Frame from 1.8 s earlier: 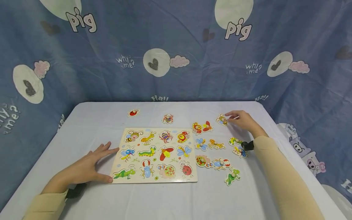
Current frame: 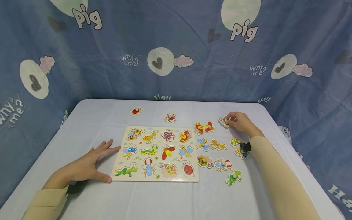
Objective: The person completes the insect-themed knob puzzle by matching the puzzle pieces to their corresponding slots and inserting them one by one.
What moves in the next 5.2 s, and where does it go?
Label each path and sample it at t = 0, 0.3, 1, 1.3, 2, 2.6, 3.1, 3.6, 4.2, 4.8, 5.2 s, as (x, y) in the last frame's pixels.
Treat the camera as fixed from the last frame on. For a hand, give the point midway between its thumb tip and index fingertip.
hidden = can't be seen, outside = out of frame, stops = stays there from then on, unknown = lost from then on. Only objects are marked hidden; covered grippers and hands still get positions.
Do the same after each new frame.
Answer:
bee puzzle piece: (224, 122) (220, 120) (203, 118) (196, 118) (186, 118) (176, 119) (169, 119) (160, 121) (147, 126) (136, 133) (134, 134)
right hand: (220, 121) (216, 119) (199, 118) (192, 118) (182, 118) (173, 119) (166, 119) (157, 120) (145, 124) (135, 131) (131, 133)

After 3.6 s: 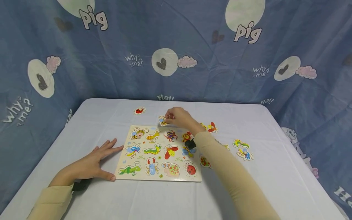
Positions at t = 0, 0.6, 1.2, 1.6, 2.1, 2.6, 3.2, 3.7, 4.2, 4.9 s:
bee puzzle piece: (163, 121) (151, 125) (139, 133) stops
right hand: (161, 120) (148, 124) (139, 130) (135, 132) (133, 133) (133, 133) (134, 133) (140, 132) (149, 129) (170, 129)

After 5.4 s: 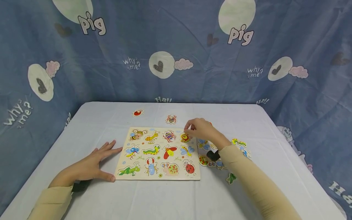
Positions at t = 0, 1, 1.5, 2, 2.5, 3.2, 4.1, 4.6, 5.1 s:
orange ant puzzle piece: (218, 145) (218, 145) (218, 145) (218, 145) (218, 145) (216, 144) (216, 144) (212, 140) (203, 135)
right hand: (180, 132) (197, 139) (202, 145) (208, 148) (216, 148) (213, 145) (212, 143) (209, 139) (200, 135)

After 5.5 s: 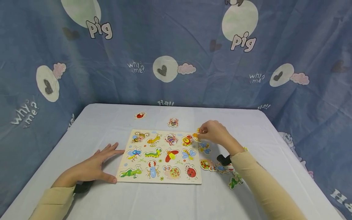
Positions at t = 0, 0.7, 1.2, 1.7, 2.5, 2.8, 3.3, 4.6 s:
orange ant puzzle piece: (197, 135) (183, 134) (171, 135) (163, 137) (154, 142) stops
right hand: (194, 136) (179, 134) (168, 135) (160, 136) (151, 139) (149, 140) stops

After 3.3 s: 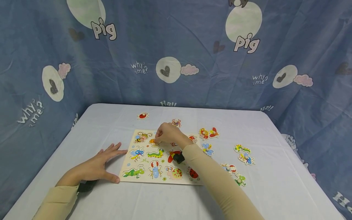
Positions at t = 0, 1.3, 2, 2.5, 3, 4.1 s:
right hand: (151, 140) (151, 141) (151, 141) (158, 131) (167, 125) (173, 124)

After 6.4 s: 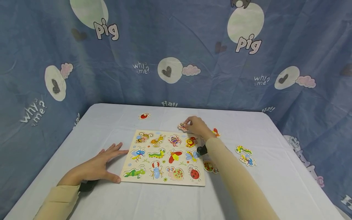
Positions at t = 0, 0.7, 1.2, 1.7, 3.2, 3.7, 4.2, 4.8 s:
striped spider puzzle piece: (183, 127) (184, 127) (181, 130) (177, 133) (174, 140) stops
right hand: (179, 126) (181, 125) (178, 129) (173, 131) (170, 140) stops

